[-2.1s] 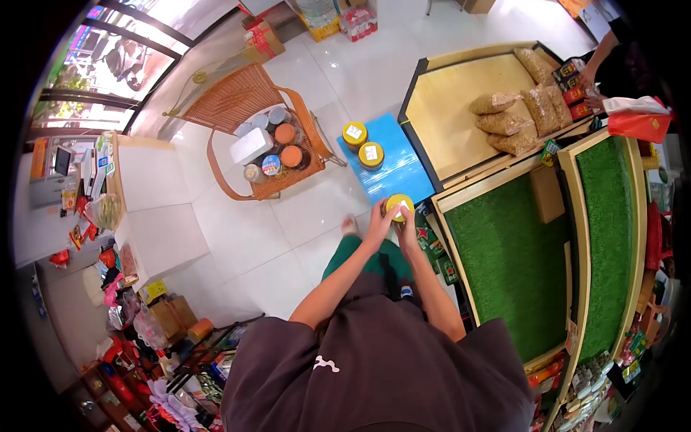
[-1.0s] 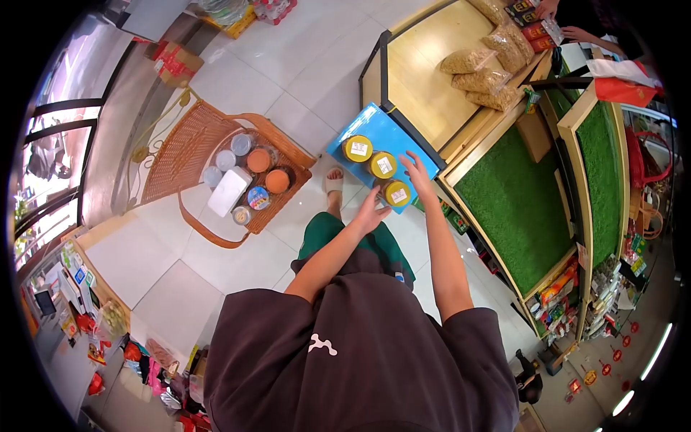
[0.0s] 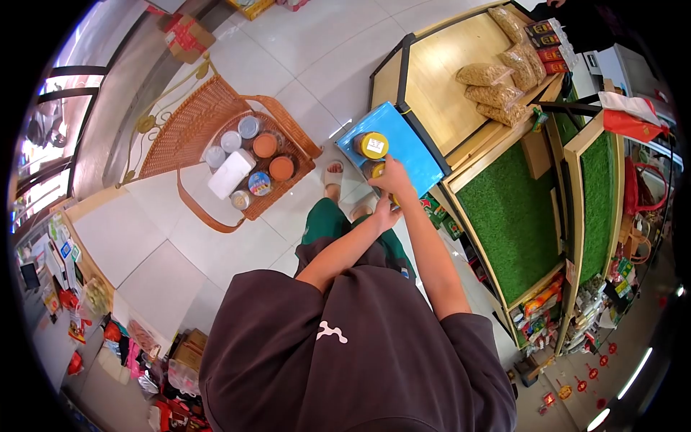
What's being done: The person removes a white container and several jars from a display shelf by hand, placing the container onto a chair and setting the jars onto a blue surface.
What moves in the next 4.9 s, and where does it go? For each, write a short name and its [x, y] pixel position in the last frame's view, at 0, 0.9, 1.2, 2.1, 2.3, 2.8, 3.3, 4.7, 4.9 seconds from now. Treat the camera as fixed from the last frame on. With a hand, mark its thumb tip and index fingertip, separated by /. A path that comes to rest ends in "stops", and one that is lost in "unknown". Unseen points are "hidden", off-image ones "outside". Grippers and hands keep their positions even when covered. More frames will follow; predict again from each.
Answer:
yellow-lidded jar with white label: [396, 200] [410, 195] [407, 195] [400, 194] stops
left hand: [386, 184]/[396, 189] [387, 184]/[398, 187] [380, 182]/[384, 189] [376, 178]/[379, 182] [377, 177]/[383, 180] [371, 192]/[373, 194] [425, 250]/[418, 249] [561, 305]/[558, 302] [582, 315]/[583, 310]
right hand: [369, 182]/[384, 160] [372, 177]/[389, 161] [360, 160]/[379, 127] [361, 164]/[374, 133] [379, 170]/[401, 147] [426, 248]/[428, 249] [418, 308]/[410, 308] [565, 318]/[562, 316] [583, 313]/[581, 308]

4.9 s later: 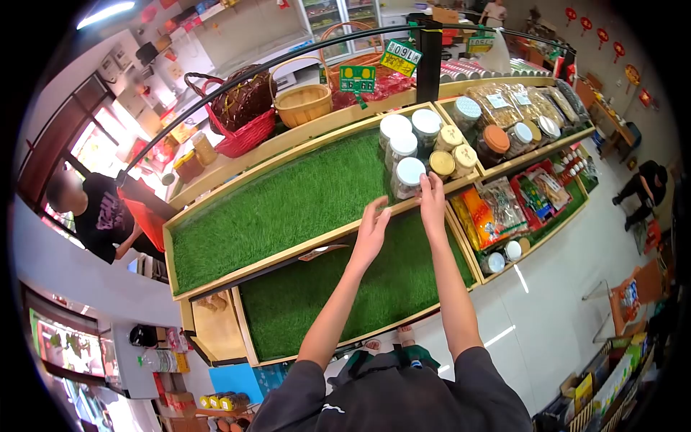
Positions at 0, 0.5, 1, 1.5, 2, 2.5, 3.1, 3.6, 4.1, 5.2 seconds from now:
clear jar with white lid: [407, 178] [409, 178] [411, 208] [355, 342] [315, 396] [277, 423] [252, 404] [246, 402] stops
left hand: [387, 211]/[391, 201] [404, 184]/[391, 176] [434, 228]/[398, 196] [373, 342]/[342, 336] [322, 398]/[301, 394] [279, 424]/[271, 424] [250, 408]/[254, 406] [242, 404]/[247, 401] [236, 403]/[246, 400] outside
right hand: [422, 178]/[430, 174] [418, 179]/[414, 172] [434, 213]/[414, 203] [372, 333]/[365, 330] [316, 389]/[317, 382] [268, 420]/[273, 414] [243, 403]/[246, 397] [238, 401]/[242, 392] [238, 401]/[244, 389] [346, 398]/[350, 396]

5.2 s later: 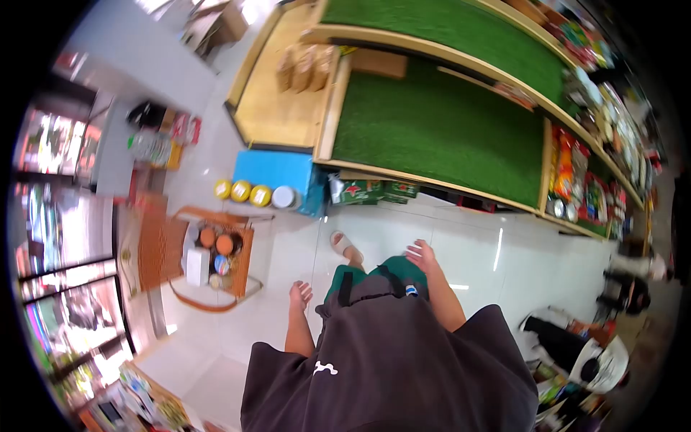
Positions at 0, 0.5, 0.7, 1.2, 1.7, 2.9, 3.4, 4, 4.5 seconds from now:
clear jar with white lid: [581, 93] [581, 93] [581, 93] [581, 93] [581, 93] [586, 97] [505, 154] [391, 224] [322, 176]
left hand: [298, 281]/[302, 281] [400, 225]/[395, 224] [448, 245]/[443, 244] [483, 228]/[476, 228] [548, 166]/[546, 166] [594, 101]/[583, 84] [522, 158]/[504, 145] [404, 236]/[373, 233] [325, 178]/[300, 180]
right hand: [419, 239]/[414, 241] [473, 262]/[462, 261] [490, 283]/[481, 279] [508, 280]/[501, 275] [565, 184]/[554, 179] [596, 103]/[585, 94] [521, 156]/[501, 138] [398, 217]/[384, 220] [322, 166]/[316, 173]

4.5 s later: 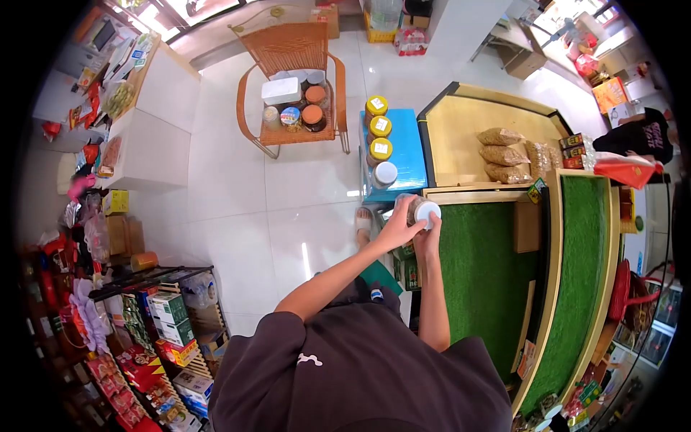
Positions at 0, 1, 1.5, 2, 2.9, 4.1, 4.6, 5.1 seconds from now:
clear jar with white lid: [423, 214] [408, 173] stops
left hand: [425, 222]/[416, 195] [419, 175]/[403, 164] [411, 190]/[411, 184] [337, 211]/[335, 214] [395, 330]/[392, 326] [467, 431]/[468, 428] outside outside
right hand: [433, 213]/[423, 206] [416, 169]/[415, 168] [417, 189]/[422, 189] [378, 298]/[384, 305] [357, 367]/[355, 361] outside/[458, 431] outside outside

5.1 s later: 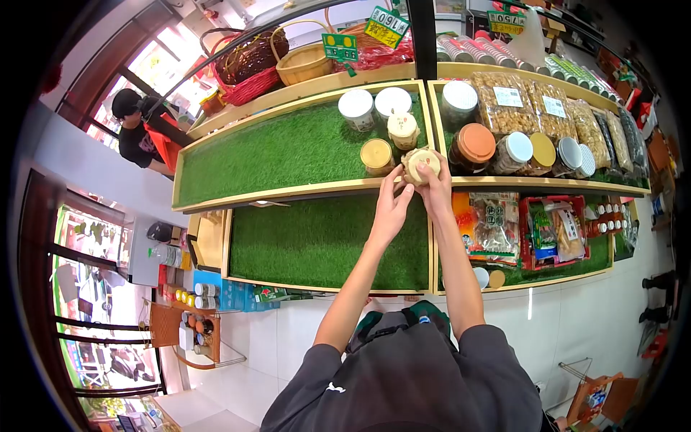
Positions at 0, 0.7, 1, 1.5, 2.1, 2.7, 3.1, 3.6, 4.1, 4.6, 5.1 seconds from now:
cream woven-pattern jar: [420, 166] [392, 276] [361, 315] [293, 358] [256, 381] [207, 329] [193, 328] [168, 331] [169, 290] [188, 278] [198, 281]
left hand: [409, 187]/[401, 168] [385, 297]/[385, 255] [351, 330]/[346, 293] [283, 368]/[289, 344] [250, 391]/[251, 376] [201, 332]/[205, 327] [187, 331]/[192, 326] [165, 333]/[168, 327] [162, 292]/[166, 288] [181, 274]/[187, 273] [194, 280]/[199, 277]
right hand: [422, 165]/[427, 152] [391, 300]/[392, 272] [364, 329]/[356, 305] [292, 364]/[280, 346] [251, 382]/[251, 377] [198, 327]/[202, 327] [187, 327]/[192, 326] [163, 330]/[168, 326] [166, 288]/[174, 282] [183, 274]/[191, 275] [191, 277]/[198, 279]

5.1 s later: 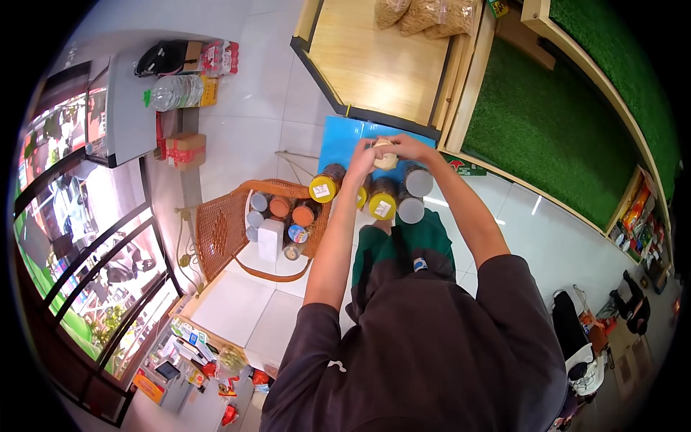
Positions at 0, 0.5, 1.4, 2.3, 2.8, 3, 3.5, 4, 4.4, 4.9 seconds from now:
cream woven-pattern jar: [385, 156] [387, 166] stops
left hand: [381, 154]/[379, 142] [381, 167]/[379, 153] [351, 163]/[353, 148] [330, 257]/[332, 255] [376, 260]/[373, 255] [443, 258]/[437, 250] [482, 252]/[476, 248] [529, 222]/[521, 215] [575, 229]/[570, 222] [673, 253]/[674, 246]
right hand: [379, 151]/[376, 148] [385, 164]/[382, 155] [376, 163]/[384, 142] [458, 256]/[462, 249] [466, 302]/[464, 298] [479, 307]/[476, 303] [479, 320]/[474, 317] [542, 294]/[538, 289] [617, 267]/[613, 260] unknown

